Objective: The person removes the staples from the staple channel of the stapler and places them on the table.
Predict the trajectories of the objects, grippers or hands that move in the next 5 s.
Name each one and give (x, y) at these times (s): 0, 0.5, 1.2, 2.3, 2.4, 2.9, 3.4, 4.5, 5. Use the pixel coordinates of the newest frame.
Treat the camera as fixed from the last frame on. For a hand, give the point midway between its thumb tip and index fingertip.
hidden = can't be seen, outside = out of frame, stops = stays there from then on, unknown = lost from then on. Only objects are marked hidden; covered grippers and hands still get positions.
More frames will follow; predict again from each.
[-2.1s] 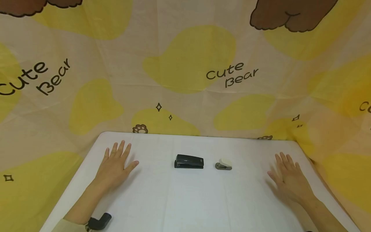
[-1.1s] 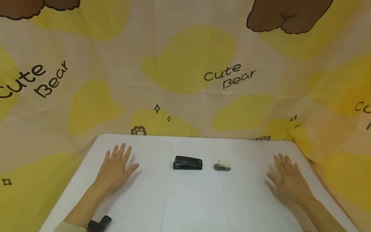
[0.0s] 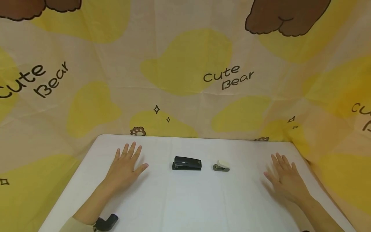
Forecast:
right hand: (268, 164) (265, 164) (257, 164) (243, 163) (241, 163) (235, 163) (230, 163) (225, 167) (225, 169)

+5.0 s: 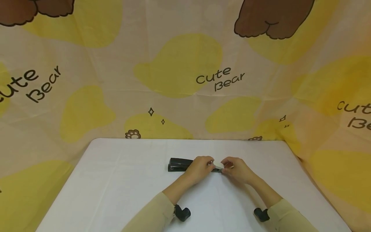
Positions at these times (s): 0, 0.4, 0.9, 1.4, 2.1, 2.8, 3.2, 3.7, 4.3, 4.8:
small white stapler: (217, 167) (217, 170) (217, 175) (215, 182) (212, 190) (208, 196) (204, 198) (201, 200) stops
left hand: (213, 164) (213, 167) (212, 173) (211, 180) (207, 188) (202, 195) (199, 198) (195, 200) (191, 199) (192, 201)
right hand: (220, 169) (220, 172) (220, 177) (218, 183) (215, 191) (211, 198) (207, 201) (204, 203) (202, 199) (200, 198)

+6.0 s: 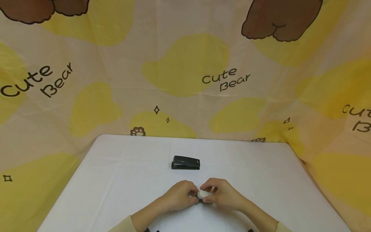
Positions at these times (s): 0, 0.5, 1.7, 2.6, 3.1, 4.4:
right hand: (199, 197) (199, 196) (206, 194) (215, 196) (216, 196) (220, 198)

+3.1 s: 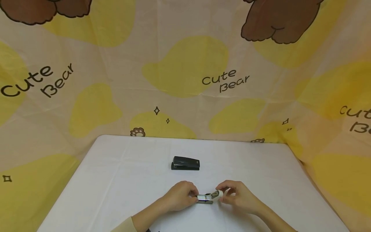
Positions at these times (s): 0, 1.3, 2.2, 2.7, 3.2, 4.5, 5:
right hand: (216, 196) (219, 198) (220, 197) (226, 194) (225, 197) (207, 208) (204, 206)

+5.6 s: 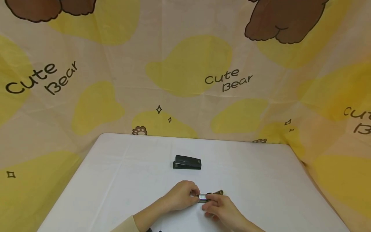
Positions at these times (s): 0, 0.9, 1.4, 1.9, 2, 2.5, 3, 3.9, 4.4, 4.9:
silver strip of staples: (203, 197) (203, 196) (203, 196) (203, 196) (203, 196) (203, 195) (203, 195) (203, 194) (207, 193) (219, 189)
right hand: (204, 204) (204, 202) (204, 201) (203, 200) (202, 200) (201, 200) (201, 200) (203, 197) (207, 194) (219, 191)

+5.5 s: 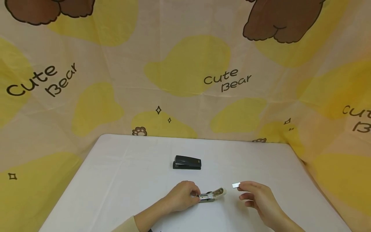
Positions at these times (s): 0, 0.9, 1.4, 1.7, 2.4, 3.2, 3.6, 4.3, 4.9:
silver strip of staples: (237, 185) (254, 189) (255, 193) (257, 193) (258, 194) (258, 194) (258, 194) (258, 194) hidden
right hand: (237, 186) (254, 190) (256, 195) (258, 196) (259, 190) (235, 187) (226, 190) (219, 194) (223, 191)

